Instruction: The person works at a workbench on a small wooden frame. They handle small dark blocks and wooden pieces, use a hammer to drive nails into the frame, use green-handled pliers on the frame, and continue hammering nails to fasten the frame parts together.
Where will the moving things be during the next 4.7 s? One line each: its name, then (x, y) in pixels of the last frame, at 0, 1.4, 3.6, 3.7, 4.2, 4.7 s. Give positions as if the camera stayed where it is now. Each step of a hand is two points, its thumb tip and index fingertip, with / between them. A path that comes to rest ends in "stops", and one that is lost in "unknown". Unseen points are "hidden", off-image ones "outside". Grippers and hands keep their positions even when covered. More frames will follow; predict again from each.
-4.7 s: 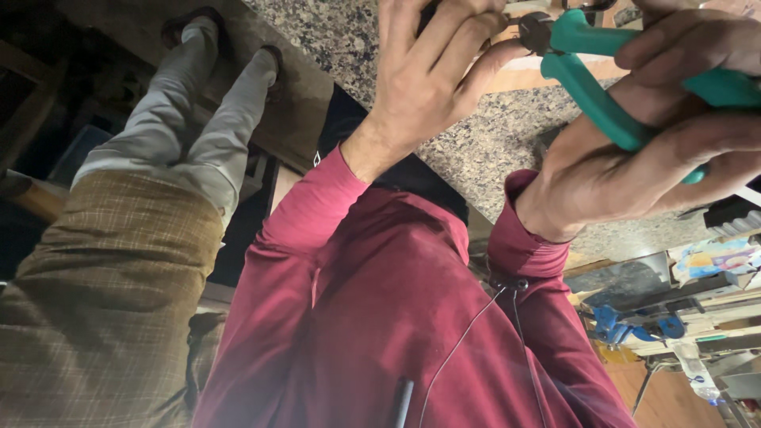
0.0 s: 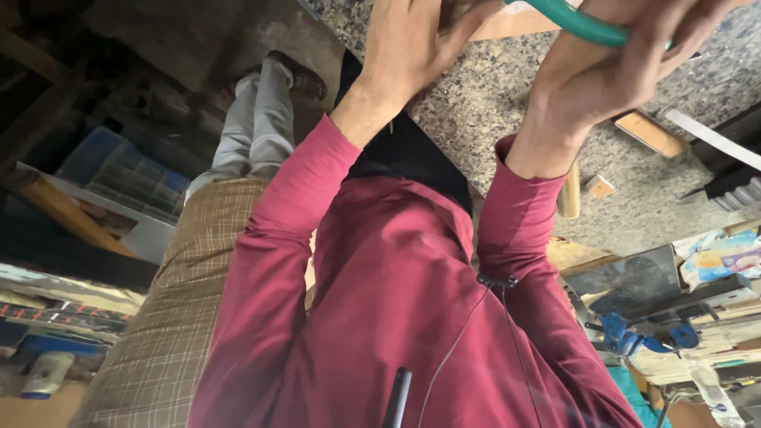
green-handled pliers: (565, 14) outside (610, 27) (600, 17) (558, 19) (607, 18)
wooden frame: (511, 20) (537, 13) (521, 15) (514, 18) (511, 22) hidden
left hand: (487, 11)/outside (497, 16)/outside (481, 1)/(459, 1) (482, 3)/(460, 3) (492, 10)/outside unknown
right hand: (656, 21)/outside outside (721, 43)/outside (703, 31)/outside (683, 62)/outside (712, 40)/outside

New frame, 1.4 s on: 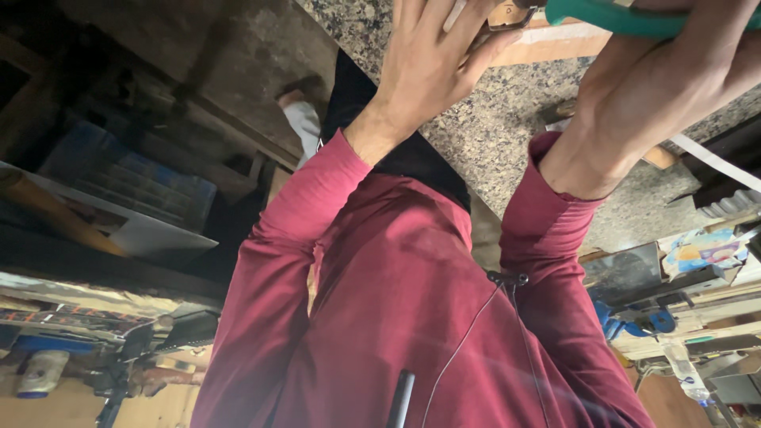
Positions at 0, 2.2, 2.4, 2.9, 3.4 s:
green-handled pliers: (583, 10) (614, 52) (605, 42) (567, 49) (612, 42)
wooden frame: (547, 40) (530, 37) (523, 40) (521, 47) hidden
left hand: (508, 39)/outside (492, 23)/(470, 20) (493, 25)/(470, 22) (504, 36)/(492, 22) unknown
right hand: outside (717, 74)/outside (702, 63)/outside (683, 97)/(725, 35) (709, 71)/(760, 33)

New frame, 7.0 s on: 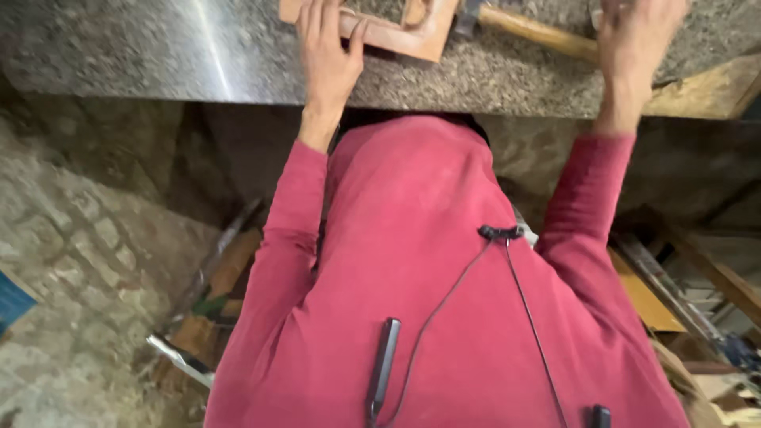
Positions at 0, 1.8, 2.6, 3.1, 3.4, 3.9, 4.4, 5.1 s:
wooden frame: (380, 21) (419, 4) stops
flat rectangular wooden block: hidden hidden (407, 41) outside hidden hidden hidden hidden
left hand: (365, 23)/outside (398, 58)/(385, 49) (374, 27)/(373, 16) outside outside outside outside outside

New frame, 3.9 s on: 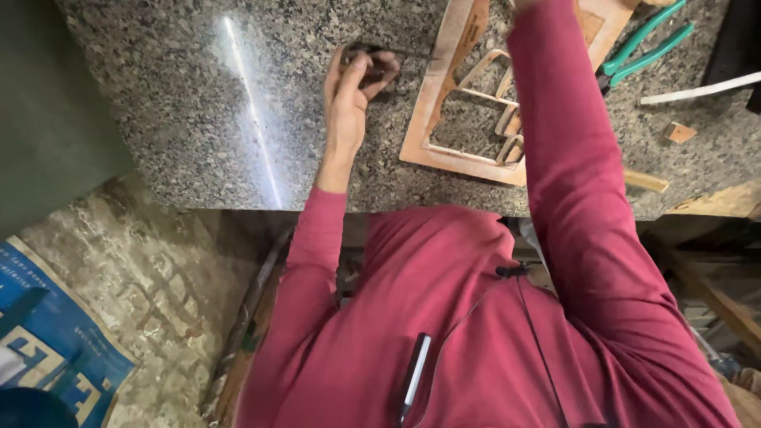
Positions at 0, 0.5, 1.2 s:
dark U-shaped metal strip: (371, 59) (358, 97) (410, 132)
left hand: (358, 63)/(366, 60) (351, 99)/(327, 72) (397, 130)/(380, 101)

